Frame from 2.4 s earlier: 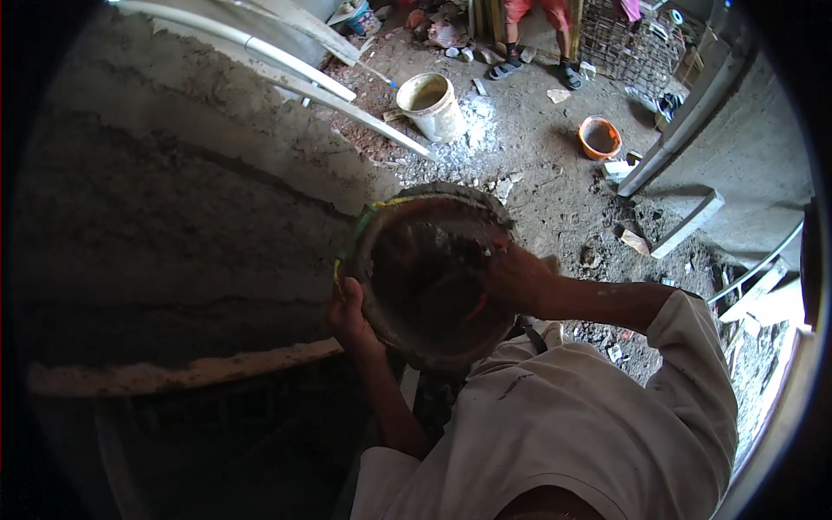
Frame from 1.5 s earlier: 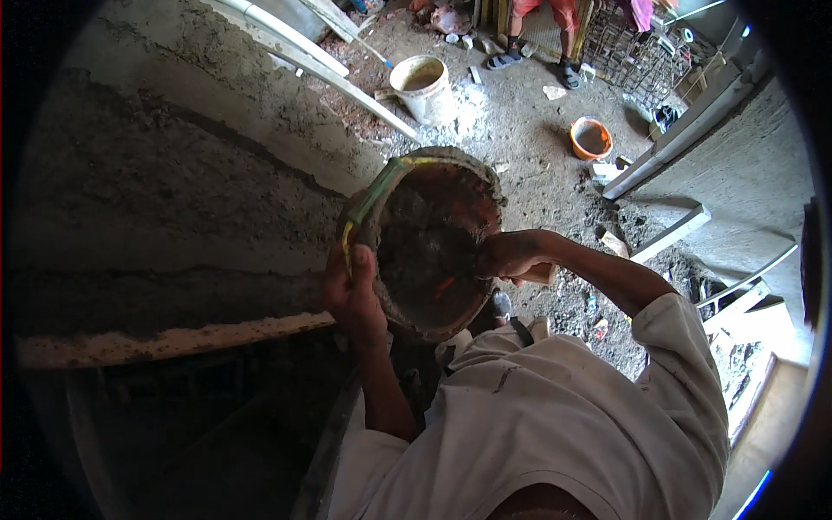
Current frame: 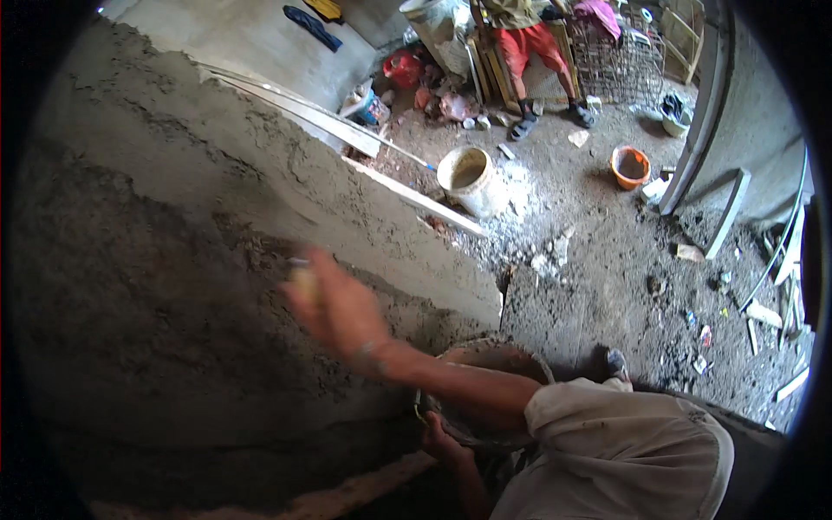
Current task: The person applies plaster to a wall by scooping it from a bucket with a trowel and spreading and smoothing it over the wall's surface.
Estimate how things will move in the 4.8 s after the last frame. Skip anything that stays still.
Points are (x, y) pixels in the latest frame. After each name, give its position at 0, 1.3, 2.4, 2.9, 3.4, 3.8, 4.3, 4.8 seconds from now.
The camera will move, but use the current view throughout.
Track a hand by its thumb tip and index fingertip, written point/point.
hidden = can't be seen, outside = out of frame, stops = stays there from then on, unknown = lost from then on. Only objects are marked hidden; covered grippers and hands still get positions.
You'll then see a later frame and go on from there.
mortar-caked orange bucket with green and yellow handle: (484, 383) (485, 418) (536, 354) (502, 365) (469, 396) (461, 385) (480, 412) (477, 414)
trowel with wooden handle: (296, 253) (345, 307) (553, 388) (531, 373) (630, 106) (110, 327) (379, 188) (312, 205)
left hand: (429, 409)/(440, 405) (430, 419)/(441, 415) (478, 379)/(474, 365) (432, 382)/(441, 371) (403, 414)/(416, 406) (403, 439)/(418, 433) (419, 427)/(432, 422) (418, 431)/(433, 429)
right hand: (310, 279)/(326, 251) (379, 322)/(379, 349) (578, 395)/(584, 398) (567, 379)/(556, 393) (536, 200)/(564, 155) (171, 404)/(162, 348) (406, 190)/(376, 214) (321, 204)/(312, 235)

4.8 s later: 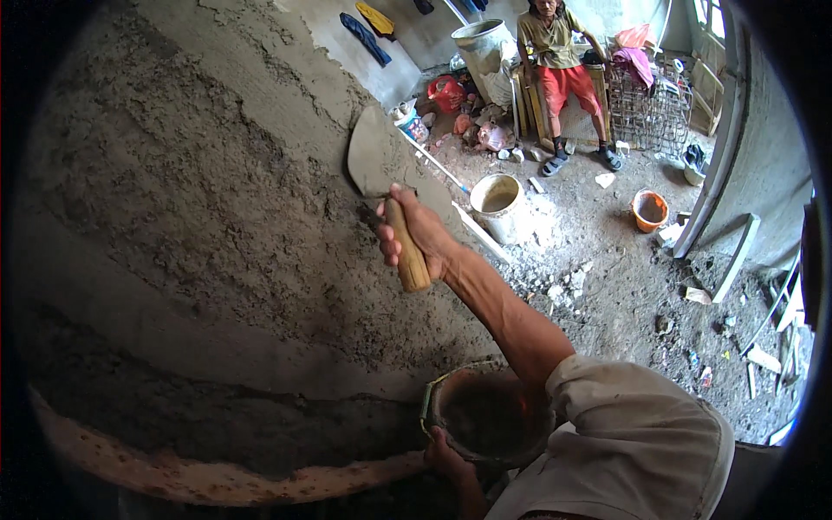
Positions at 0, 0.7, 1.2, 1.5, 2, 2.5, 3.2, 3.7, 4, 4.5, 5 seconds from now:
mortar-caked orange bucket with green and yellow handle: (490, 413) (500, 398) (495, 397) (528, 376) (603, 355) (560, 369) (516, 411) (523, 432) (522, 438) (514, 442) (531, 435)
trowel with wooden handle: (386, 182) (370, 180) (522, 318) (553, 345) (594, 379) (593, 366) (548, 364) (553, 341) (586, 323) (520, 315) (511, 326)
left hand: (431, 424)/(444, 425) (443, 413)/(455, 414) (438, 414)/(450, 415) (469, 397)/(478, 403) (559, 360)/(555, 363) (504, 405)/(503, 397) (471, 420)/(474, 421) (493, 454)/(495, 461) (492, 452)/(494, 460) (488, 454)/(485, 464) (498, 448)/(499, 460)
right hand: (394, 183)/(380, 208) (389, 193)/(378, 226) (558, 347)/(554, 342) (591, 354)/(585, 344) (609, 389)/(603, 392) (623, 376)/(622, 385) (568, 393)/(564, 394) (558, 362)/(557, 360) (572, 343)/(576, 344) (513, 340)/(516, 341) (521, 330)/(514, 341)

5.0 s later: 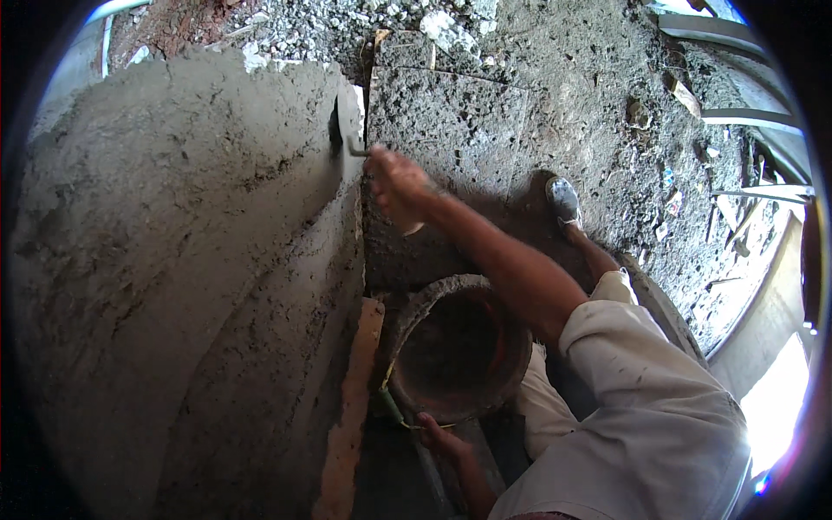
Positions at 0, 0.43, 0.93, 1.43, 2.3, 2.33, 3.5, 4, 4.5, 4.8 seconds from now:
mortar-caked orange bucket with green and yellow handle: (459, 348) (458, 349) (467, 418) hidden outside outside outside outside (419, 498) (423, 498)
trowel with wooden handle: (354, 136) (292, 242) (592, 397) (584, 508) outside outside hidden hidden hidden hidden
left hand: (419, 413)/(425, 405) (416, 420)/(422, 409) (416, 497)/(421, 461) unknown
right hand: (382, 143)/(372, 167) (324, 294)/(329, 304) (643, 431)/(630, 389) (635, 477)/(616, 487) outside outside unknown

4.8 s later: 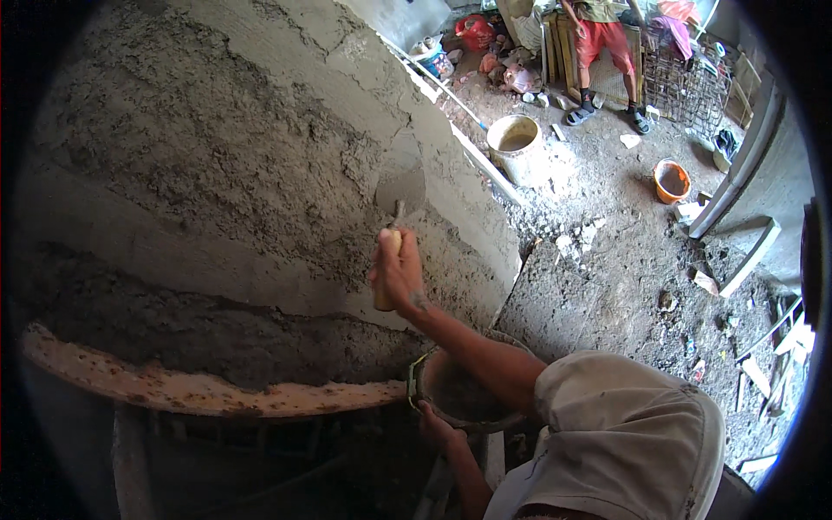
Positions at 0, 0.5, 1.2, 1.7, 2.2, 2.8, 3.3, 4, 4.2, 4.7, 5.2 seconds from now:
mortar-caked orange bucket with green and yellow handle: (471, 387) (454, 390) (462, 381) (492, 352) (490, 355) (516, 355) (514, 323) (540, 343) (512, 360) (468, 396) (470, 421)
trowel with wooden handle: (398, 201) (340, 180) (270, 386) (503, 319) (520, 336) (542, 354) (572, 313) (549, 379) (529, 390) outside (287, 252)
left hand: (418, 397)/(431, 400) (404, 407)/(416, 406) (399, 404)/(408, 401) (420, 384)/(434, 382) (414, 408)/(432, 416) (426, 400)/(436, 397) (418, 389)/(440, 385) (468, 379)/(477, 376) (432, 405)/(437, 390) (405, 432)/(414, 421) (422, 454)/(435, 444)
right hand: (384, 228)/(383, 233) (353, 219)/(342, 228) (377, 440)/(371, 396) (536, 333)/(516, 308) (545, 337)/(522, 321) (576, 350)/(566, 337) (592, 324)/(581, 310) (572, 361)/(564, 387) (560, 373)/(549, 401) (630, 163)/(594, 110) (302, 303)/(311, 299)

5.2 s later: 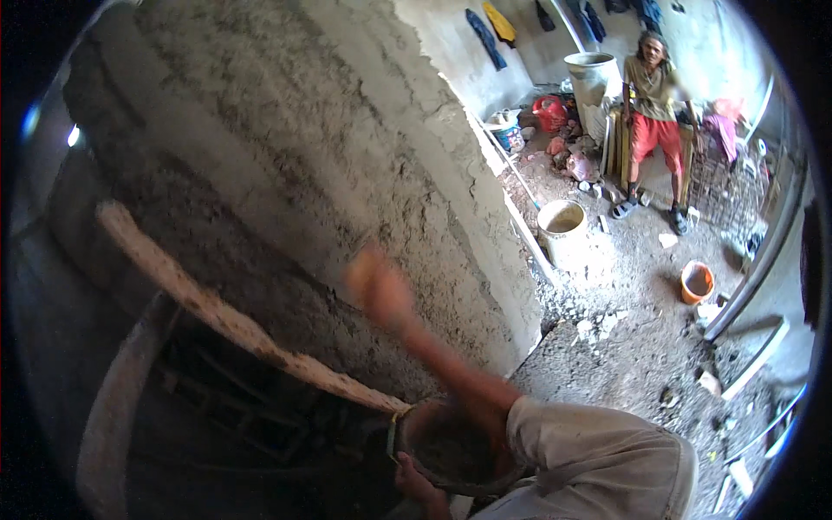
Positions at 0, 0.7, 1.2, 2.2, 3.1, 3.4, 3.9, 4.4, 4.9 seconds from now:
mortar-caked orange bucket with green and yellow handle: (455, 446) (479, 441) (519, 387) (618, 315) (666, 306) stops
trowel with wooden handle: (361, 253) (688, 430) (675, 445) (692, 436) (708, 388) (702, 435) (700, 442) (711, 417) (684, 480)
left hand: (404, 461)/(418, 459) (413, 438)/(414, 443) (484, 377)/(472, 372) (619, 317)/(618, 316) (571, 320)/(561, 315) (627, 306)/(617, 295) (639, 298)/(632, 293) (695, 285)/(690, 287) unknown
right hand: (360, 293)/(366, 294) (670, 437)/(673, 438) (658, 463)/(663, 464) (669, 450)/(676, 451) (691, 390)/(692, 399) (694, 424)/(691, 433) (691, 430)/(687, 437) (707, 403)/(703, 409) (688, 460)/(686, 462)

